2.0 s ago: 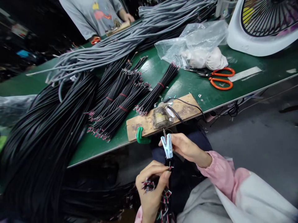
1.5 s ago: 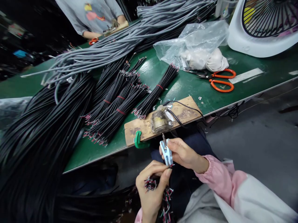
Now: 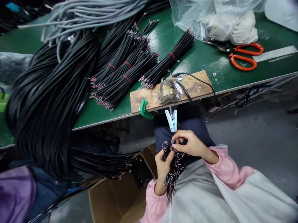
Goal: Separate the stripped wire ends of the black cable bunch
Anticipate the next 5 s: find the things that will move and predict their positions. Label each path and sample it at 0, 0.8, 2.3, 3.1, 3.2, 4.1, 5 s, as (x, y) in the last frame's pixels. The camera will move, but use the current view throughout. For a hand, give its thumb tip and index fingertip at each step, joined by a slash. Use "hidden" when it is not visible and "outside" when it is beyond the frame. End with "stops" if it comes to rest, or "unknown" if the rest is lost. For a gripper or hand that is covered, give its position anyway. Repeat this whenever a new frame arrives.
black cable bunch with stripped ends: (172, 171) (171, 175) (175, 171) (170, 174) (172, 176) (173, 159) (177, 177)
left hand: (174, 150)/(174, 151) (173, 153)/(174, 156) (172, 147)/(170, 151) (174, 152)/(176, 155) (176, 154)/(178, 156) (174, 137)/(175, 141) (180, 152)/(178, 158)
right hand: (173, 146)/(172, 145) (174, 151)/(174, 149) (179, 145)/(178, 149) (176, 147)/(177, 151) (177, 146)/(179, 150) (175, 112)/(166, 125) (173, 154)/(173, 150)

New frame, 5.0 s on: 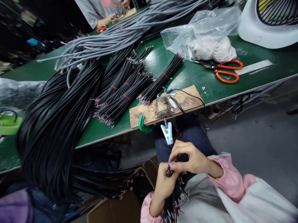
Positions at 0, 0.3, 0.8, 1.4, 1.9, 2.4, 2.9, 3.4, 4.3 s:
black cable bunch with stripped ends: (176, 191) (170, 194) (170, 194) (174, 191) (175, 184) (166, 182) (167, 173) (166, 175) (172, 188)
left hand: (178, 164)/(178, 170) (171, 166)/(173, 168) (170, 165)/(173, 168) (173, 162)/(174, 167) (172, 154)/(174, 164) (167, 159)/(167, 161) (167, 151)/(167, 152) (169, 152)/(168, 157) (173, 161)/(175, 168)
right hand: (170, 167)/(170, 162) (172, 160)/(173, 163) (176, 156)/(176, 160) (173, 159)/(172, 161) (175, 151)/(175, 155) (169, 129)/(171, 137) (167, 122)/(163, 135) (174, 132)/(169, 142) (170, 159)/(171, 159)

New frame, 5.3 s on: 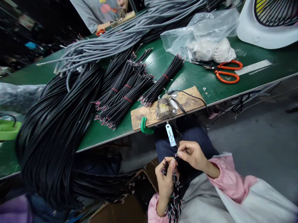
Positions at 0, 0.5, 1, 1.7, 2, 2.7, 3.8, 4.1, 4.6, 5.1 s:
black cable bunch with stripped ends: (176, 186) (180, 188) (177, 187) (169, 189) (173, 189) (167, 187) (170, 173) (168, 174) (168, 183) (182, 184)
left hand: (174, 160)/(175, 168) (176, 159)/(177, 169) (174, 159)/(175, 165) (173, 160)/(175, 169) (173, 159)/(175, 166) (165, 157)/(169, 168) (172, 151)/(173, 156) (172, 152)/(173, 157) (175, 160)/(177, 172) (188, 159)/(184, 162)
right hand: (177, 152)/(179, 156) (174, 153)/(177, 159) (176, 154)/(174, 154) (175, 159)/(174, 159) (175, 156)/(175, 160) (174, 157)/(172, 154) (169, 125)/(165, 139) (175, 123)/(167, 140) (176, 152)/(174, 155) (176, 162)/(175, 154)

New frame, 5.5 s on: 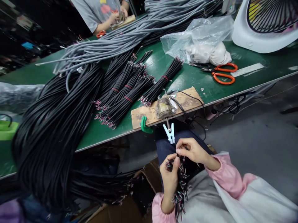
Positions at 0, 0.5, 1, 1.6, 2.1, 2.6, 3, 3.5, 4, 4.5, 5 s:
black cable bunch with stripped ends: (180, 185) (178, 187) (176, 189) (171, 189) (172, 186) (173, 185) (171, 186) (171, 189) (175, 188) stops
left hand: (179, 157)/(180, 158) (177, 160)/(177, 162) (177, 161)/(174, 170) (170, 158)/(173, 164) (171, 156)/(173, 161) (173, 157)/(175, 163) (171, 157)/(173, 162) (172, 158)/(174, 165) (176, 160)/(176, 169) stops
right hand: (175, 151)/(177, 152) (175, 154)/(177, 158) (174, 158)/(174, 161) (175, 153)/(175, 157) (174, 153)/(170, 154) (174, 152)/(172, 153) (174, 152)/(172, 153) (173, 155)/(171, 154) (174, 150)/(178, 157) (173, 151)/(177, 157) (174, 156)/(173, 155)

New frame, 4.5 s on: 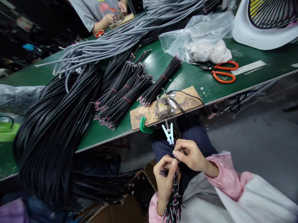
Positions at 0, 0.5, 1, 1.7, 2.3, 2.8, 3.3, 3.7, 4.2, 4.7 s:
black cable bunch with stripped ends: (175, 190) (175, 191) (174, 191) (173, 191) (173, 192) (176, 197) (175, 218) outside (177, 196) (167, 190)
left hand: (176, 161)/(176, 169) (174, 162)/(175, 170) (171, 161)/(174, 168) (173, 161)/(176, 168) (173, 162)/(176, 169) (175, 164)/(178, 171) (173, 176)/(178, 189) (176, 183)/(180, 188) (172, 162)/(176, 172) (175, 164)/(177, 172)
right hand: (173, 152)/(176, 158) (173, 157)/(172, 156) (174, 158)/(173, 160) (176, 160)/(171, 157) (178, 158)/(175, 159) (179, 162)/(175, 164) (179, 178)/(175, 173) (180, 181)/(179, 183) (173, 165)/(171, 160) (180, 166)/(180, 167)

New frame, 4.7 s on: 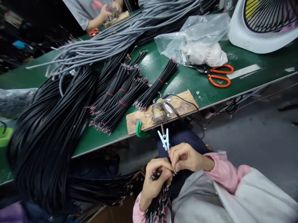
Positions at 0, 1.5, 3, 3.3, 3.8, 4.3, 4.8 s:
black cable bunch with stripped ends: (162, 196) (166, 186) (174, 192) (167, 191) (168, 187) (168, 186) (170, 188)
left hand: (171, 169)/(173, 176) (171, 158)/(172, 168) (173, 165)/(174, 168) (168, 162)/(171, 171) (168, 159)/(170, 168) (168, 160)/(171, 169) (170, 160)/(172, 169)
right hand: (174, 172)/(176, 171) (175, 146)/(172, 148) (174, 159)/(173, 162) (172, 158)/(170, 160) (174, 155)/(169, 154) (174, 155)/(169, 155) (171, 157)/(168, 155)

